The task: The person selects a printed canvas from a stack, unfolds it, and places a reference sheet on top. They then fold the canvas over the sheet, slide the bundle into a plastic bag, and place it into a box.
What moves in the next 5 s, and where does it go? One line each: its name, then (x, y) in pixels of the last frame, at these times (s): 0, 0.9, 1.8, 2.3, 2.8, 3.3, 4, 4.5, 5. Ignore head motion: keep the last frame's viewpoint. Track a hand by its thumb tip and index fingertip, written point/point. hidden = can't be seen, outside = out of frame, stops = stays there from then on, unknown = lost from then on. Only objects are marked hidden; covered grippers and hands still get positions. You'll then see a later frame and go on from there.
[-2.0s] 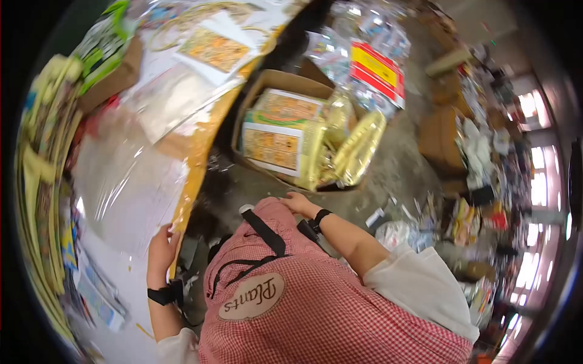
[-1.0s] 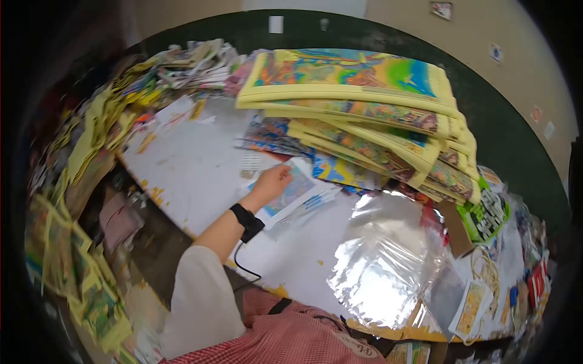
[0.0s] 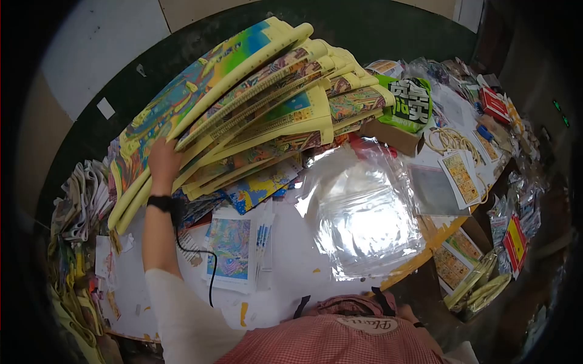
colorful printed canvas with yellow border: (194, 96) (355, 286) (349, 272) (334, 275) (327, 286) (329, 287) (323, 290) (321, 292) (318, 295)
left hand: (177, 152)/(175, 142) (350, 312)/(341, 310) (312, 280)/(320, 275) (343, 324)/(347, 311) (333, 338)/(323, 332) outside (267, 293)/(271, 279) (282, 290)/(288, 277) (273, 288)/(288, 284)
right hand: (391, 311)/(395, 311) (405, 297)/(398, 287) (408, 267)/(401, 269) (393, 252)/(396, 259) (390, 256)/(390, 261) (386, 260)/(386, 258) (386, 261)/(399, 255) (350, 321)/(356, 309) (331, 347)/(330, 342)

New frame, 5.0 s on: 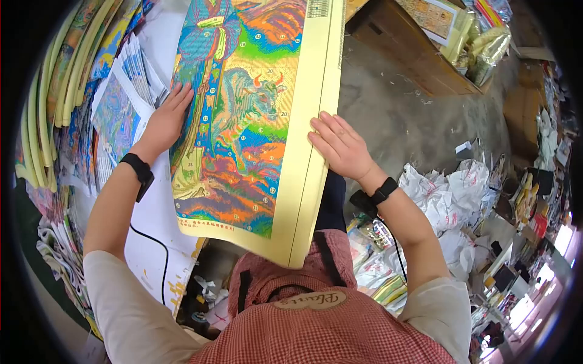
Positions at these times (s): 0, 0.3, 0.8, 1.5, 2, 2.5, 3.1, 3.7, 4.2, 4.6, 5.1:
colorful printed canvas with yellow border: (251, 77) (255, 81) (245, 83) (215, 85) (223, 83) (233, 79) (235, 46) (238, 51) (245, 57) (241, 56) (229, 110)
left hand: (179, 113)/(191, 90) (185, 152)/(191, 129) (182, 154)/(184, 133) (142, 141)/(135, 133) (141, 164)/(154, 145) (162, 182)/(161, 164) (178, 50)/(166, 27) (202, 37)/(186, 20) (201, 43)/(193, 26) (173, 124)/(180, 96) (157, 140)/(158, 122)
right hand: (324, 143)/(315, 133) (338, 134)/(338, 122) (343, 146)/(340, 129) (332, 181)/(336, 165) (319, 170)/(317, 152) (313, 46)/(321, 60) (309, 12)/(313, 17) (305, 26)/(312, 5) (321, 93)/(312, 83) (321, 89)/(320, 76) (332, 94)/(328, 75)

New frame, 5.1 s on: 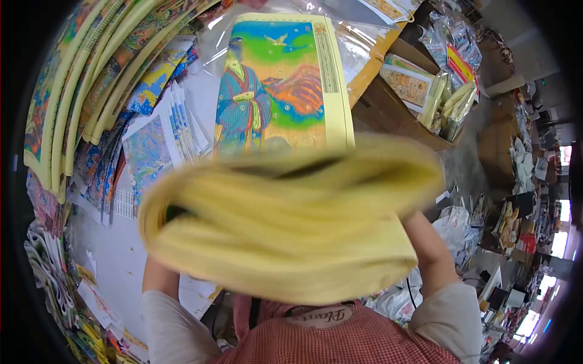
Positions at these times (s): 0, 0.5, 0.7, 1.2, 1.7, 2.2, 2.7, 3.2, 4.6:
colorful printed canvas with yellow border: (282, 173) (282, 179) (290, 129) (297, 102) (296, 84) (261, 129) (280, 100) (289, 65) (280, 47)
left hand: (214, 187)/(213, 171) (221, 207)/(214, 199) (238, 143)/(227, 148) (311, 149)/(299, 110) (209, 110)/(202, 104) (179, 138)/(188, 123) (211, 85)/(209, 96) (295, 106)/(279, 74) (236, 52)/(225, 58)
right hand: (352, 167)/(349, 153) (349, 209)/(347, 198) (338, 163)/(340, 164) (342, 142)/(342, 148) (341, 96)/(347, 84) (299, 200)/(301, 181) (309, 139)/(310, 137) (315, 103)/(325, 109) (321, 67)/(306, 46)

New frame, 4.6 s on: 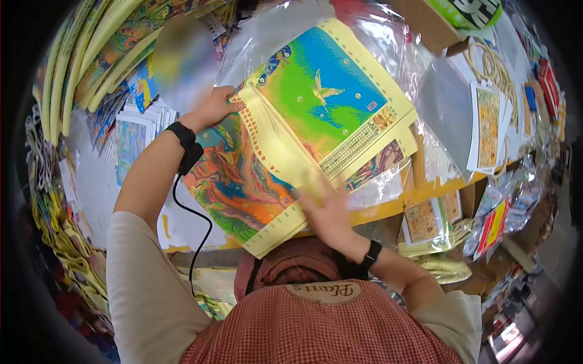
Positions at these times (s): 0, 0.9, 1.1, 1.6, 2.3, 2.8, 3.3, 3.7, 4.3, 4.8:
colorful printed canvas with yellow border: (291, 141) (260, 170) (249, 177) (234, 184) (251, 145) (386, 90) (373, 101) (339, 158) (297, 165) (286, 173)
left hand: (242, 105)/(230, 98) (243, 187)/(227, 166) (218, 196)/(193, 175) (222, 185)/(199, 165) (209, 205)/(180, 175) (430, 71)/(408, 26) (338, 106)/(308, 97) (263, 164)/(285, 150) (251, 182)/(253, 188) (330, 208)/(312, 175)
right hand: (306, 209)/(308, 182) (215, 148)/(227, 116) (221, 140)/(235, 112) (189, 113)/(191, 90) (294, 59)/(250, 61) (448, 87)/(425, 59) (420, 103)/(425, 85) (380, 220)/(424, 148) (355, 172)/(366, 135) (348, 191)/(363, 159)

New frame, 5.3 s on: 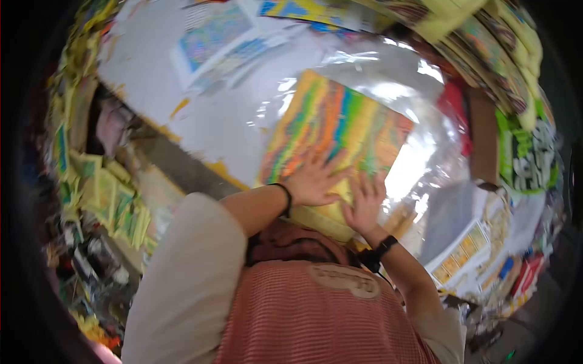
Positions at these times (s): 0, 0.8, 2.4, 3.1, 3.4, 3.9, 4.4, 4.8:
reference sheet with orange picture grid: (460, 255) (460, 255) (460, 255) (460, 255) (460, 252) (465, 259) (366, 227) (360, 218)
left hand: (338, 199)/(351, 168) (338, 191)/(350, 160) (340, 190)/(354, 160) (339, 188)/(354, 160) (342, 188)/(356, 161) (341, 188)/(356, 161) (325, 178)/(339, 149) (206, 70)/(197, 65)
right hand: (346, 200)/(354, 178) (416, 121)/(426, 115) (448, 268)/(449, 269) (449, 273)/(446, 277) (448, 276)/(446, 277) (454, 287)/(451, 287) (366, 252)/(361, 244) (338, 239)/(335, 235)

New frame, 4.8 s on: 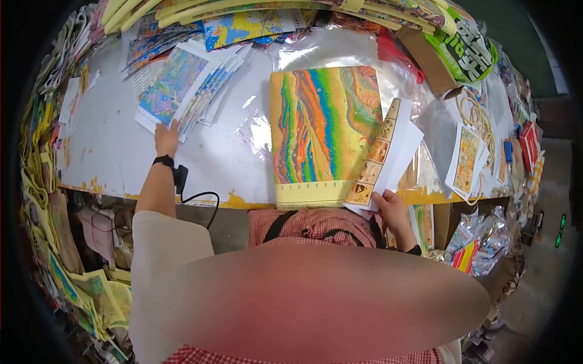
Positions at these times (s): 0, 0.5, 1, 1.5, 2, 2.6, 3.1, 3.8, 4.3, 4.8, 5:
colorful printed canvas with yellow border: (325, 135) (325, 135) (325, 135) (325, 135) (325, 135) (325, 135) (325, 135) (327, 133) (364, 187) (362, 208) (363, 212)
reference sheet with orange picture grid: (384, 157) (366, 151) (363, 144) (414, 135) (349, 108) (337, 136) (336, 132) (335, 127) (379, 190) (382, 219) (382, 223)
reference sheet with blue picture: (172, 86) (176, 85) (181, 89) (197, 88) (290, 135) (290, 111) (292, 100) (286, 105) (343, 176) (351, 192) (348, 192)
clear plastic bag: (332, 55) (332, 55) (332, 55) (332, 55) (332, 55) (332, 55) (332, 55) (332, 55) (332, 55) (345, 107) (354, 105)
left hand: (177, 120)/(166, 121) (153, 110)/(140, 111) (159, 123)/(144, 118) (177, 129)/(179, 130) (295, 182)/(295, 181) (326, 156)/(314, 125) (332, 158)/(330, 128) (332, 155)/(334, 129) (317, 168)/(324, 148) (333, 130)/(339, 121) (353, 138)/(352, 133)
right hand: (375, 194)/(369, 194) (369, 195)/(368, 198) (379, 186)/(379, 191) (434, 165)/(429, 165) (387, 159)/(384, 163) (371, 175)/(368, 179) (355, 147)/(381, 127) (362, 86)/(353, 90) (421, 183)/(414, 176) (416, 227)/(412, 219) (415, 223)/(413, 212)

